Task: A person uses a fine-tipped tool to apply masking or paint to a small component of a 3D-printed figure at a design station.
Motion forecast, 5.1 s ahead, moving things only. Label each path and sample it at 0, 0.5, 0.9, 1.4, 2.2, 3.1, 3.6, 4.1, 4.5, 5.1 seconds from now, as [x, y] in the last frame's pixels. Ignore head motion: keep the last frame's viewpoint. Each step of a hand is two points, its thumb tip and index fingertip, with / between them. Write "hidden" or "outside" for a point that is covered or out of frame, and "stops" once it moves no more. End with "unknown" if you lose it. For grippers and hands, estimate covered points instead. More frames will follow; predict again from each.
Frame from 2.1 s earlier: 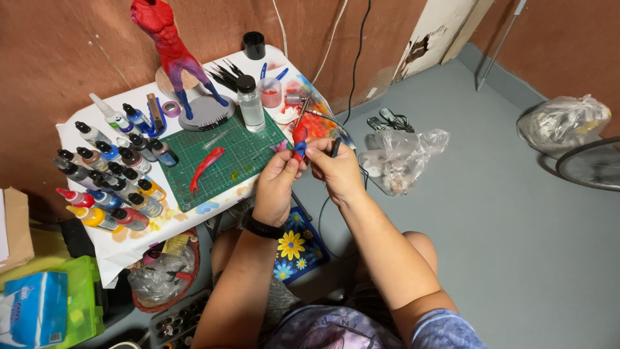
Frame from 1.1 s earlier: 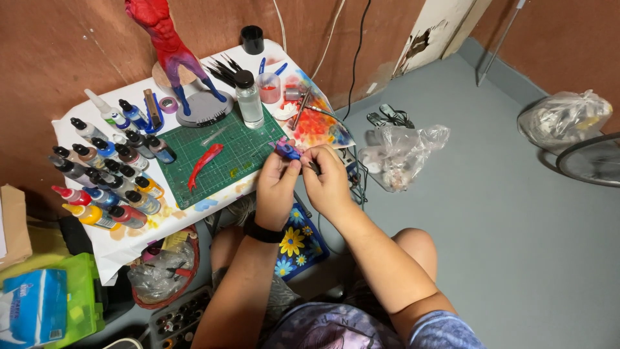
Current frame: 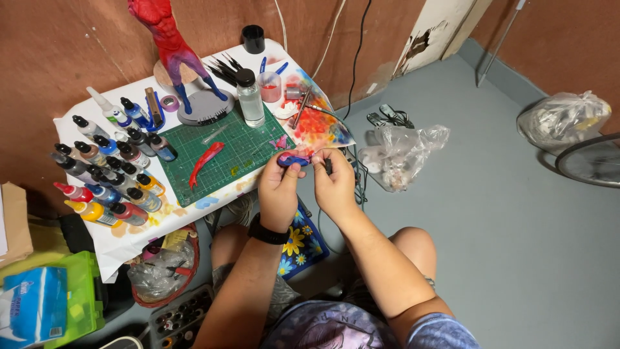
red and blue figure arm: [294, 160] [299, 161] [295, 171] [300, 174] [318, 173] [318, 175] [304, 165] [261, 157] [257, 160] [254, 167]
black tweezers: [327, 166] [343, 165] [335, 175] [325, 189] [338, 192] [355, 193] [368, 170] [283, 148] [284, 146] [325, 132]
pink masking tape piece: hidden hidden hidden hidden [328, 172] [332, 173] [339, 157] hidden hidden hidden
left hand: [295, 160]/[297, 151] [295, 165]/[293, 152] [303, 173]/[298, 156] [301, 175]/[299, 167] [311, 189]/[306, 172] [306, 190]/[303, 178] [286, 178]/[290, 172] [245, 178]/[247, 170] [243, 178]/[244, 171] [245, 184]/[243, 173]
right hand: [316, 155]/[317, 163] [327, 153]/[326, 144] [308, 171]/[306, 168] [317, 170]/[312, 173] [330, 175]/[327, 173] [344, 172]/[338, 175] [355, 153]/[353, 155] [281, 136]/[284, 133] [276, 156]/[280, 144] [321, 125]/[314, 124]

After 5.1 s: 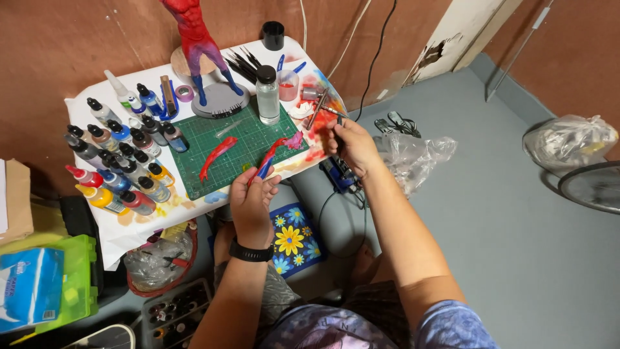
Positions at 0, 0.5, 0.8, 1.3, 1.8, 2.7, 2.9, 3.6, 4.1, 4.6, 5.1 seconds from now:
red and blue figure arm: [266, 163] [273, 163] [295, 166] [307, 170] [313, 177] [312, 177] [318, 179] [319, 175] [308, 173] [276, 166] [277, 169]
black tweezers: [339, 134] [323, 132] [336, 151] [342, 159] [339, 177] [348, 178] [349, 183] [338, 191] [334, 193] [306, 131] [307, 125]
left hand: [257, 179]/[255, 169] [268, 183]/[260, 165] [277, 184]/[284, 168] [286, 186]/[299, 172] [303, 189]/[308, 178] [305, 189]/[314, 179] [309, 191]/[318, 181] [314, 193]/[311, 185] [308, 188]/[302, 179] [274, 180]/[280, 166] [274, 182]/[288, 166]
right hand: [335, 127]/[328, 125] [317, 138]/[311, 132] [319, 152]/[318, 134] [325, 159]/[325, 156] [309, 178]/[314, 171] [342, 175]/[334, 179] [330, 182]/[330, 175] [324, 179]/[324, 181] [321, 182]/[319, 184] [299, 136]/[303, 138] [301, 130]/[310, 127]

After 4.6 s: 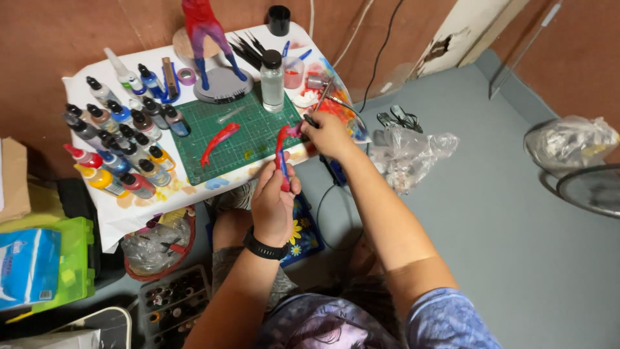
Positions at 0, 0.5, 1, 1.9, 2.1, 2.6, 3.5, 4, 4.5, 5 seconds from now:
red and blue figure arm: [281, 155] [281, 159] [310, 172] [325, 178] [326, 178] [327, 175] [328, 171] [320, 169] [314, 166] [284, 155]
black tweezers: [311, 121] [312, 115] [365, 164] [361, 174] [361, 173] [359, 175] [354, 182] [356, 193] [359, 201] [320, 124]
pink masking tape piece: hidden hidden hidden hidden hidden hidden hidden [327, 186] [330, 191] [303, 129]
left hand: [279, 170]/[284, 156] [279, 172]/[293, 156] [304, 185]/[322, 174] [319, 189]/[333, 179] [321, 190]/[334, 179] [323, 187]/[333, 175] [328, 185]/[327, 170] [319, 182]/[327, 170] [310, 176]/[320, 165] [286, 168]/[294, 153]
right hand: [304, 126]/[307, 129] [307, 120]/[315, 117] [399, 152]/[375, 151] [384, 169]/[376, 166] [382, 166]/[373, 164] [382, 166]/[371, 168] [329, 178]/[331, 177] [332, 187]/[334, 189] [337, 195]/[338, 200] [308, 133]/[309, 135]

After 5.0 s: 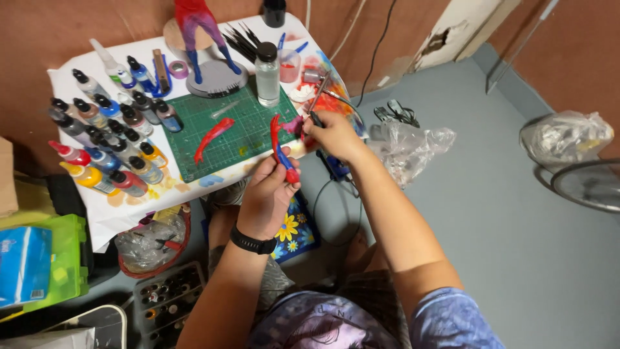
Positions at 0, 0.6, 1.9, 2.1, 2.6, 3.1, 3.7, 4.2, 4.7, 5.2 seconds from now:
red and blue figure arm: [279, 151] [269, 156] [285, 151] [296, 153] [307, 159] [311, 159] [319, 163] [316, 161] [310, 158] [297, 153]
black tweezers: [316, 119] [306, 110] [356, 132] [357, 150] [351, 164] [350, 166] [347, 170] [349, 179] [343, 184] [344, 188]
left hand: [281, 164]/[289, 149] [279, 171]/[284, 150] [289, 166]/[292, 149] [298, 168]/[304, 151] [305, 175]/[317, 157] [311, 174]/[322, 155] [318, 175]/[327, 160] [317, 175]/[322, 160] [311, 171]/[318, 156] [297, 166]/[307, 151]
right hand: [303, 129]/[304, 130] [298, 124]/[307, 112] [380, 103]/[357, 113] [380, 136]/[360, 139] [367, 154]/[353, 155] [366, 154]/[351, 156] [358, 154]/[346, 162] [326, 182]/[328, 174] [327, 181]/[325, 186] [329, 188]/[329, 192]

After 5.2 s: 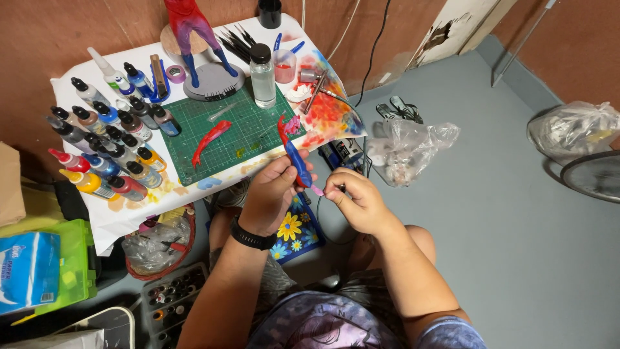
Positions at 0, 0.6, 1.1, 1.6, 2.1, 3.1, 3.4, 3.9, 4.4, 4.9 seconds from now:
red and blue figure arm: [293, 154] [254, 150] [248, 148] [258, 158] [289, 161] [329, 169] [335, 167] [335, 180] [303, 121] [208, 62]
black tweezers: [341, 188] [297, 119] [299, 112] [321, 161] [330, 169] [357, 152] [353, 166] [354, 178] [357, 219] [352, 218]
pink masking tape piece: [317, 191] [286, 125] hidden hidden hidden hidden hidden hidden hidden hidden
left hand: [293, 167]/[304, 151] [259, 166]/[266, 143] [254, 162]/[261, 143] [271, 159]/[270, 157] [265, 159]/[270, 157] [313, 195]/[315, 187] [327, 195]/[325, 187] [334, 176]/[332, 154] [297, 116]/[299, 91] [205, 55]/[198, 32]
right hand: [326, 189]/[326, 192] [292, 126]/[296, 124] [294, 120]/[300, 118] [290, 170]/[295, 145] [309, 170]/[311, 153] [344, 157]/[337, 141] [340, 167]/[331, 159] [339, 180]/[335, 172] [352, 204]/[343, 201] [345, 213]/[339, 213]

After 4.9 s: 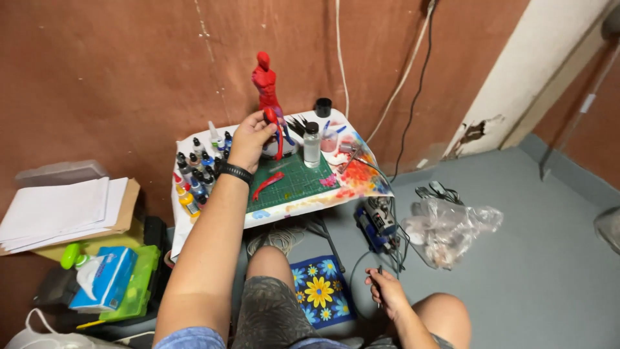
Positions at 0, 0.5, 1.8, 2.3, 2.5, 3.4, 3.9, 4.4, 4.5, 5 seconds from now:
red and blue figure arm: [277, 130] [260, 124] [294, 146] [331, 210] [338, 213] [401, 252] [395, 254] [388, 248] [388, 248] [393, 250]
black tweezers: [379, 277] [375, 283] [376, 280] [356, 234] [354, 236] [396, 286] [398, 286] [397, 283] [396, 283] [395, 287]
left hand: [276, 126]/[275, 113] [256, 118]/[258, 104] [292, 140]/[292, 118] [329, 207]/[327, 188] [336, 213]/[336, 194] [384, 204]/[419, 226] [399, 233]/[404, 231] [394, 229]/[396, 224] [394, 229]/[397, 225] [395, 234]/[404, 226]
right hand: [372, 270]/[367, 270] [370, 272]/[365, 272] [369, 273]/[364, 273] [345, 233]/[343, 225] [339, 235]/[339, 229] [400, 270]/[388, 262] [403, 269]/[386, 261] [403, 269]/[384, 262] [400, 269]/[384, 262] [396, 273]/[387, 264]

